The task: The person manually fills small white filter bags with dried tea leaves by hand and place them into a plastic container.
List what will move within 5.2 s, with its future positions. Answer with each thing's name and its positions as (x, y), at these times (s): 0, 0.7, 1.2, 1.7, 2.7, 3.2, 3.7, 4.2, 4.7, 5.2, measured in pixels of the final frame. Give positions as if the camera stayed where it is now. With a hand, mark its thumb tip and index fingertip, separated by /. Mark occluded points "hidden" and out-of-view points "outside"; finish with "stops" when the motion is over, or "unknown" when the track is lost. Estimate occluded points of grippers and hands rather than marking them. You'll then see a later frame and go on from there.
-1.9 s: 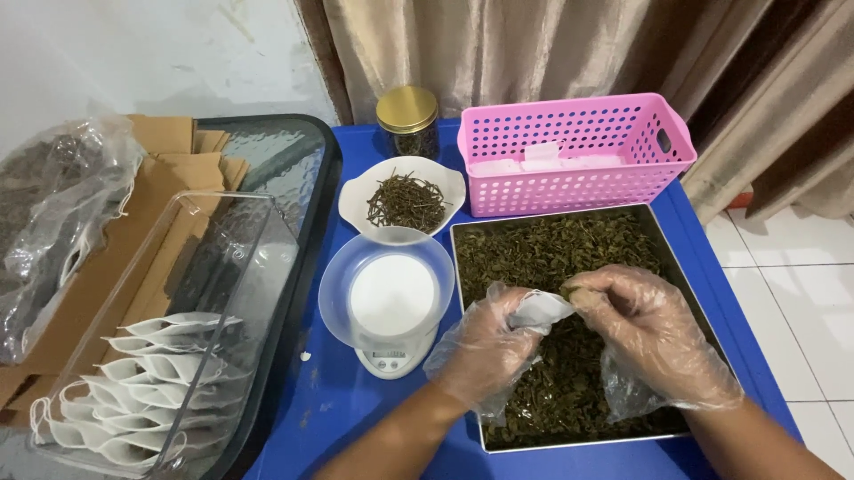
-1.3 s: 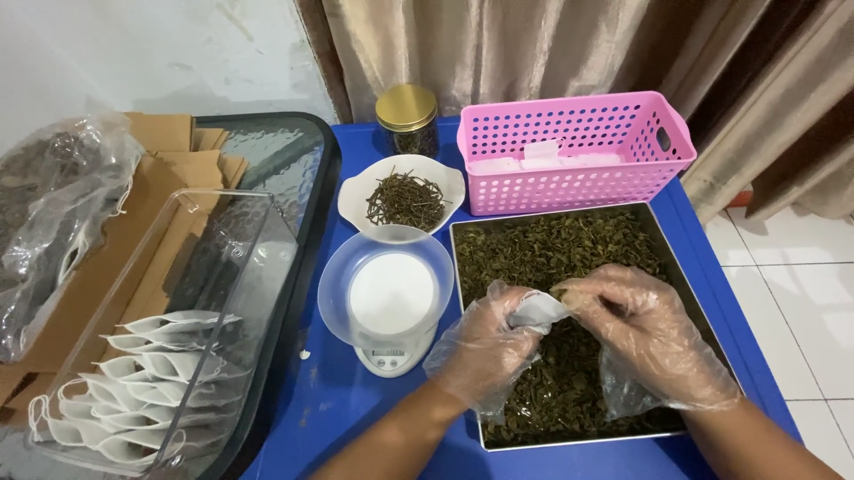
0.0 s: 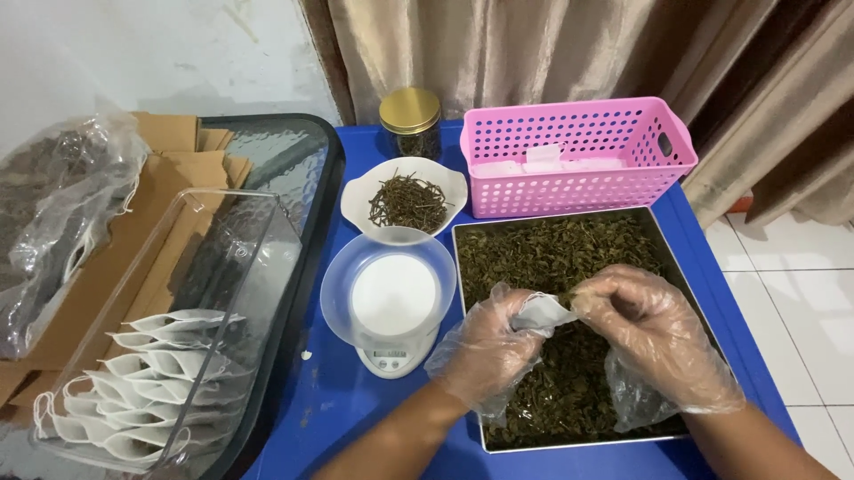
small white filter bag: (540, 315) (540, 314) (537, 313) (539, 309) (536, 310) (539, 327) (550, 315) (442, 262) (392, 290) (392, 290)
left hand: (548, 334)/(556, 308) (540, 336)/(552, 309) (540, 334)/(558, 317) (549, 330)/(559, 308) (550, 319)/(552, 306) (554, 329)/(550, 328) (563, 336)/(547, 288) (562, 347)/(539, 343) (559, 359)/(569, 329) (549, 370)/(532, 333)
right hand: (580, 308)/(567, 304) (578, 309)/(571, 296) (555, 332)/(544, 311) (555, 322)/(550, 305) (559, 319)/(543, 312) (560, 324)/(553, 317) (574, 307)/(569, 301) (451, 251)/(432, 261) (403, 254)/(392, 243) (538, 329)/(535, 322)

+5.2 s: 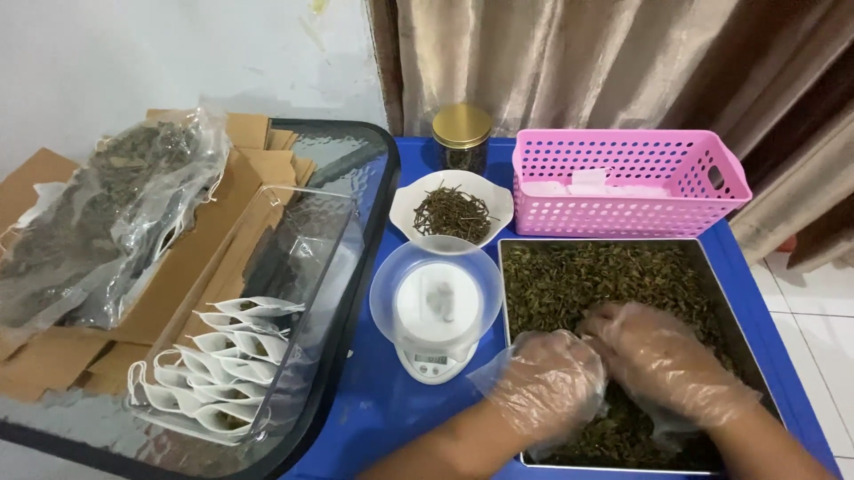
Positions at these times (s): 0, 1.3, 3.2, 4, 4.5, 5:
small white filter bag: (439, 299) (439, 299) (431, 286) (253, 285) (247, 312) (267, 334)
left hand: (594, 391)/(577, 353) (577, 373)/(576, 369) (572, 334)/(599, 370) outside (266, 433)/(58, 429) (266, 424)/(82, 409)
right hand: (587, 349)/(582, 342) (598, 348)/(617, 374) (413, 300)/(417, 314) (224, 247)/(268, 320) (285, 251)/(264, 263) (232, 354)/(284, 354)

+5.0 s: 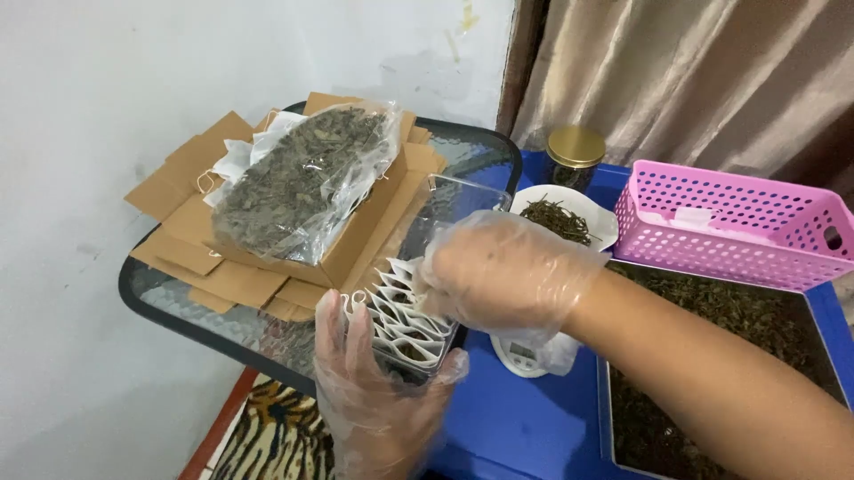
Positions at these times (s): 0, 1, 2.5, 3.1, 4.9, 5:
small white filter bag: (427, 292) (434, 288) hidden hidden (442, 251) (442, 251)
left hand: (460, 356)/(358, 309) (456, 357)/(359, 309) (405, 274)/(402, 290) (406, 299)/(408, 265) (573, 437)/(555, 392) (655, 446)/(651, 399)
right hand: (418, 300)/(464, 307) (433, 271)/(472, 279) (456, 297)/(477, 285) (415, 328)/(473, 309) (618, 205)/(606, 216) (602, 269)/(632, 269)

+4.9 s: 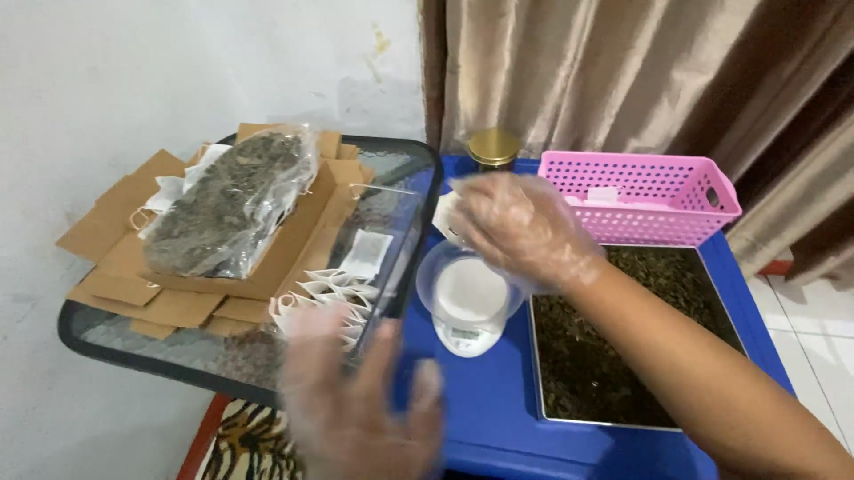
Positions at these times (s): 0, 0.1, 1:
left hand: (434, 370)/(391, 327) (512, 372)/(500, 334) (604, 306)/(595, 294)
right hand: (489, 190)/(479, 199) (497, 247)/(525, 244) (620, 328)/(614, 309)

